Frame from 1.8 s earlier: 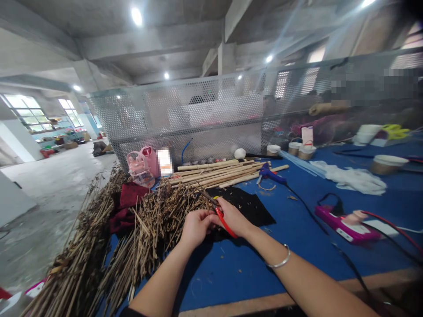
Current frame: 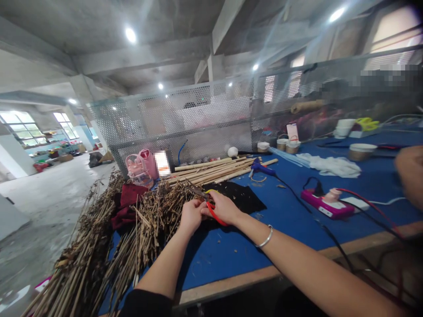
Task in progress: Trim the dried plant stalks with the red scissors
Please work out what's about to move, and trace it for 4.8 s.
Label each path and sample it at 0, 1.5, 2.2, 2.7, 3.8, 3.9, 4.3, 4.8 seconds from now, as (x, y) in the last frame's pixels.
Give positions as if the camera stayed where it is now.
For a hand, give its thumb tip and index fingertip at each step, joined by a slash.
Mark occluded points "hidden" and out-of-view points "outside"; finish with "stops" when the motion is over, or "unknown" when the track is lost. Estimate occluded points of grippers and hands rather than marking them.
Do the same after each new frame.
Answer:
left hand: (210, 201)/(206, 209) (208, 201)/(208, 207) (204, 200)/(207, 206) (206, 201)/(208, 208) (205, 200)/(207, 203) (204, 199)/(207, 203) (203, 198)/(205, 202) (201, 196)/(202, 197)

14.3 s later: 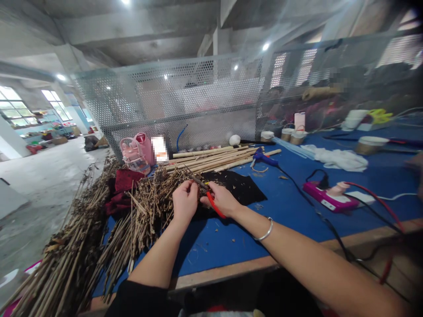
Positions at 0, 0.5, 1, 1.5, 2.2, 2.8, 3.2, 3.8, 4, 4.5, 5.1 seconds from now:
red and yellow scissors: (208, 192) (207, 192) (209, 193) (221, 178) (218, 179) (220, 176) (218, 177) (215, 177) (220, 174) (225, 170) (238, 167)
left hand: (196, 183)/(199, 186) (194, 184)/(198, 187) (193, 183)/(197, 190) (172, 176)/(170, 174) (183, 185)/(183, 180) (185, 188)/(188, 188) (190, 191)/(191, 191) (196, 184)/(197, 179) (202, 187)/(206, 183) (203, 188)/(207, 184) (184, 182)/(185, 181)
right hand: (201, 199)/(207, 194) (201, 201)/(207, 193) (202, 199)/(210, 197) (214, 181)/(221, 185) (212, 182)/(219, 186) (212, 180)/(221, 184) (211, 180)/(219, 184) (207, 186)/(212, 184) (209, 181)/(214, 180) (213, 178)/(219, 177) (225, 171)/(230, 171)

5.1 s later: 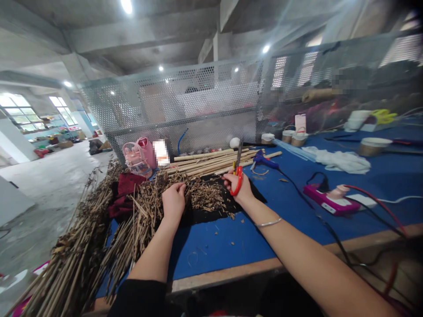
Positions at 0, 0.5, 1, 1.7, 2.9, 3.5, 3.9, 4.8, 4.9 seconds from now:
red and yellow scissors: (237, 170) (249, 170) (245, 169) (244, 169) (246, 169) (249, 168) (228, 172) (226, 174) (225, 174)
thin dried plant stalk: hidden hidden hidden hidden hidden hidden (215, 185) (206, 200) (205, 199)
left hand: (184, 185)/(186, 184) (186, 178)/(189, 182) (220, 253)/(220, 252) (223, 206)/(222, 202) outside (230, 208)/(230, 210) (204, 187)/(214, 197) (209, 190)/(205, 204) (209, 190)/(208, 204)
right hand: (224, 174)/(230, 174) (234, 170)/(237, 172) (232, 171)/(236, 172) (231, 171)/(234, 172) (232, 170)/(236, 171) (235, 170)/(238, 171) (218, 182)/(221, 181) (213, 184)/(217, 182) (212, 185)/(215, 184)

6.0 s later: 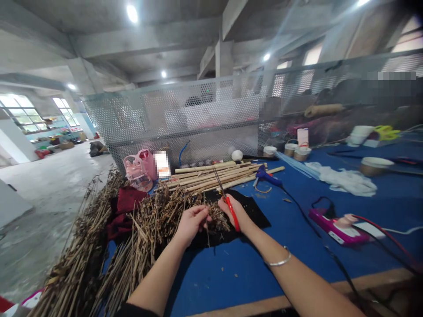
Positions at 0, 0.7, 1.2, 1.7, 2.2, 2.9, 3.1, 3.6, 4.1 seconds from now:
red and yellow scissors: (226, 200) (215, 213) (214, 215) stops
right hand: (217, 204)/(221, 205) (207, 223)/(213, 212) (205, 225)/(213, 217) (207, 222)/(213, 214) (206, 226)/(214, 217) (206, 227)/(212, 215) (205, 226)/(212, 213) (206, 223)/(214, 219) (204, 227)/(212, 216)

